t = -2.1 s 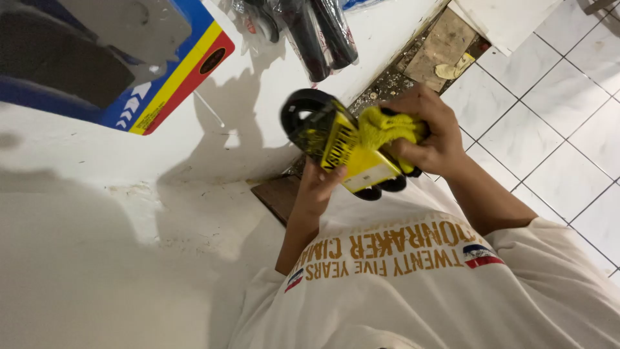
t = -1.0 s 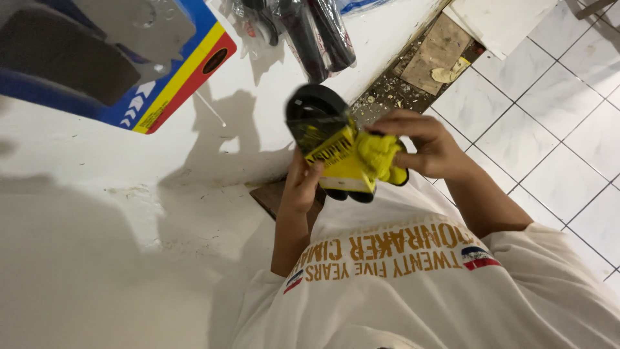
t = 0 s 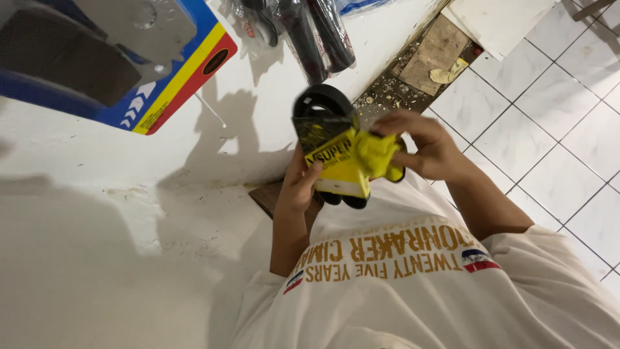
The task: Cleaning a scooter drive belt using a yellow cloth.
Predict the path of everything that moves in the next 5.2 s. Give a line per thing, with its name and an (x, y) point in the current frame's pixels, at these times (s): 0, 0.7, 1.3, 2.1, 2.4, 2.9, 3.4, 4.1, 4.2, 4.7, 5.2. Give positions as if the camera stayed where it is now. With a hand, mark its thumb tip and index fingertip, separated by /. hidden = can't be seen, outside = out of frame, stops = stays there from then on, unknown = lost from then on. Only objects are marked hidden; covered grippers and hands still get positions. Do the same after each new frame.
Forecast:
black scooter drive belt in yellow and black sleeve: (330, 148) (340, 154) (323, 144) (335, 155) (309, 135) (318, 139) (329, 151) (327, 141) (326, 137) (325, 149) (342, 157)
yellow cloth: (377, 155) (384, 139) (370, 168) (377, 156) (356, 183) (354, 176) (363, 149) (343, 164) (352, 156) (365, 154) (387, 137)
left hand: (318, 162)/(315, 132) (327, 165)/(323, 135) (314, 159)/(314, 131) (324, 159)/(321, 127) (299, 148)/(294, 122) (309, 150)/(307, 122) (314, 151)/(314, 127) (359, 181)/(314, 131) (359, 175)/(319, 123) (353, 167)/(304, 125) (352, 171)/(321, 132)
right hand: (388, 158)/(378, 136) (393, 144)/(391, 118) (380, 172)/(370, 151) (387, 161)/(383, 136) (368, 183)/(350, 168) (365, 178)/(353, 158) (376, 155)/(371, 134) (358, 166)/(349, 143) (364, 160)/(358, 134) (376, 162)/(371, 133) (394, 141)/(392, 115)

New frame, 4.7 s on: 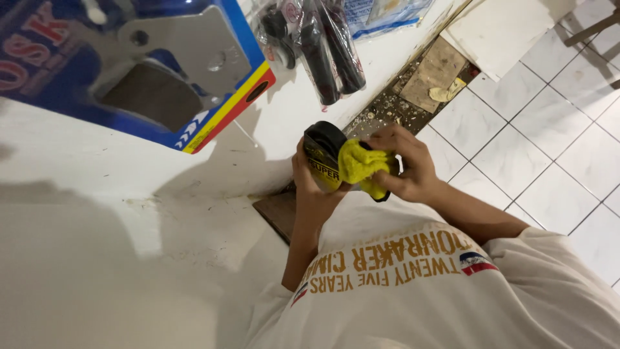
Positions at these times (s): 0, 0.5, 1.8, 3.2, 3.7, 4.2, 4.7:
black scooter drive belt in yellow and black sleeve: (325, 160) (342, 168) (351, 169) (342, 163) (349, 168) (334, 161) (348, 171)
yellow cloth: (365, 166) (387, 150) (415, 161) (413, 160) (404, 156) (408, 159) (393, 155)
left hand: (353, 178)/(304, 137) (352, 181)/(321, 143) (350, 178)/(358, 150) (340, 175)/(331, 143) (341, 180)/(343, 145) (332, 177)/(322, 141) (347, 180)/(337, 146)
right hand: (376, 174)/(371, 145) (394, 153)/(392, 129) (416, 163)/(403, 134) (413, 166)/(406, 138) (405, 160)/(397, 135) (411, 160)/(401, 137) (392, 155)/(380, 134)

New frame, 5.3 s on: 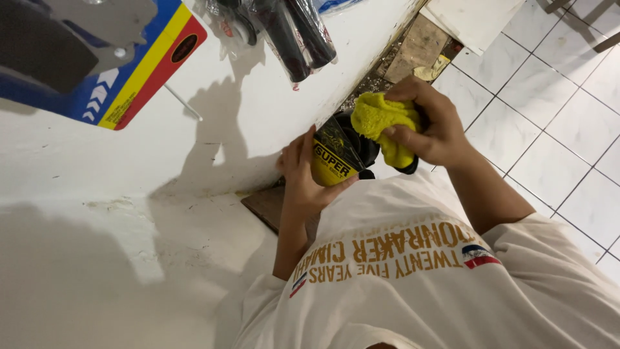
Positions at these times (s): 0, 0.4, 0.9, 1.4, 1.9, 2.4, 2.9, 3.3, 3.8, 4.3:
black scooter drive belt in yellow and black sleeve: (338, 153) (331, 145) (341, 154) (351, 161) (347, 156) (337, 144) (348, 156) (333, 160) (343, 153) (335, 137)
yellow cloth: (385, 125) (365, 141) (380, 115) (381, 113) (387, 112) (361, 134) (382, 109) (369, 107) (343, 151) (322, 175)
left hand: (354, 179)/(311, 129) (352, 175)/(315, 127) (352, 187)/(323, 133) (354, 202)/(334, 142) (350, 189)/(330, 137) (346, 172)/(325, 130) (345, 194)/(338, 141) (307, 185)/(331, 158) (321, 178)/(334, 152) (326, 193)/(321, 153)
right hand: (395, 129)/(390, 103) (372, 157)/(372, 126) (391, 121)/(381, 90) (379, 104)/(364, 99) (392, 110)/(381, 88) (369, 147)/(364, 114) (387, 99)/(380, 84) (373, 100)/(366, 82) (355, 171)/(350, 131) (333, 197)/(322, 164)

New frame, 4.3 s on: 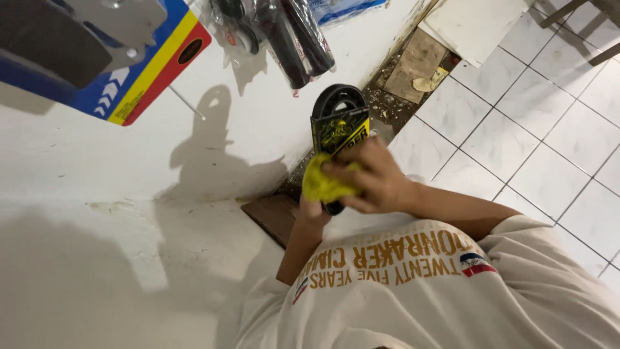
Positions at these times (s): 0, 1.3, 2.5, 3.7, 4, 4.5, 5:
black scooter drive belt in yellow and black sleeve: (340, 143) (345, 159) (345, 160) (337, 154) (348, 165) (346, 161) (350, 157)
yellow cloth: (328, 179) (342, 132) (355, 123) (347, 171) (369, 123) (357, 125) (354, 120)
left hand: (331, 197)/(326, 159) (312, 166)/(338, 157) (311, 162)/(352, 155) (304, 163)/(338, 153) (317, 169)/(351, 162) (317, 167)/(349, 159) (320, 176)/(337, 178)
right hand: (339, 201)/(329, 168) (351, 149)/(347, 119) (366, 124)/(359, 108) (361, 170)/(350, 158) (385, 131)/(379, 104) (378, 131)/(364, 107) (365, 132)/(364, 102)

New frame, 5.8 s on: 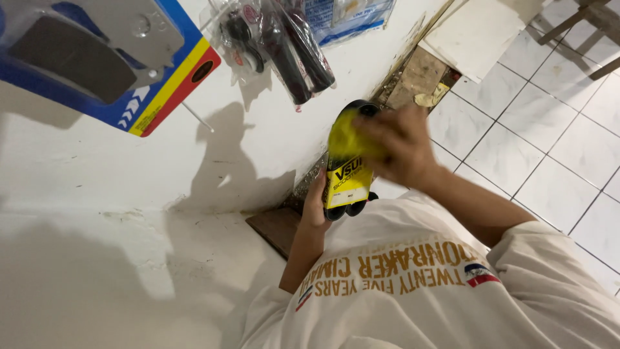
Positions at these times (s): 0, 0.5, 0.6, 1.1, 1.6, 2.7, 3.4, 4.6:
black scooter drive belt in yellow and black sleeve: (350, 165) (353, 165) (351, 164) (355, 164) (350, 163) (350, 155) (343, 157) (336, 157)
yellow cloth: (353, 137) (362, 124) (357, 129) (363, 128) (355, 123) (347, 170) (374, 133) (370, 132)
left hand: (320, 174)/(343, 167) (319, 176)/(343, 170) (318, 176)/(341, 168) (323, 173)/(347, 169) (318, 174)/(341, 169) (320, 171)/(340, 164) (309, 169)/(343, 155) (302, 170)/(335, 159)
right hand: (364, 151)/(359, 124) (371, 140)/(372, 105) (365, 150)/(365, 111) (370, 148)/(371, 110) (361, 141)/(365, 104) (356, 189)/(348, 159) (380, 147)/(381, 114) (378, 147)/(378, 114)

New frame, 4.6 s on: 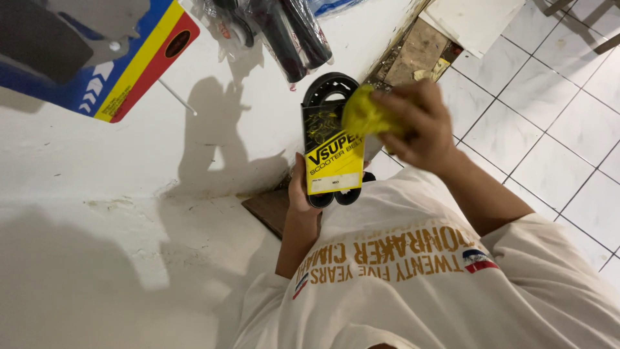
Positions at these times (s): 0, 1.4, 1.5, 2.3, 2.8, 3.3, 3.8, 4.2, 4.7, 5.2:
black scooter drive belt in yellow and black sleeve: (333, 142) (334, 142) (332, 143) (339, 148) (344, 138) (350, 145) (350, 140) (337, 134) (338, 131) (350, 124)
yellow cloth: (369, 113) (378, 117) (376, 121) (380, 115) (387, 101) (382, 106) (387, 99) (371, 135) (365, 157) (368, 155)
left hand: (298, 154)/(332, 143) (301, 165)/(325, 152) (300, 165)/(326, 147) (310, 170)/(330, 163) (315, 160)/(333, 152) (324, 167)/(346, 158) (323, 162)/(345, 150) (312, 156)/(336, 144) (303, 150)/(336, 139) (320, 142)/(350, 131)
right hand: (378, 130)/(377, 95) (386, 131)/(380, 97) (386, 137)/(378, 103) (388, 128)/(381, 97) (394, 119)/(391, 85) (391, 122)/(392, 93) (392, 115)/(394, 83) (386, 148)/(379, 124) (380, 169)/(371, 144) (378, 168)/(376, 142)

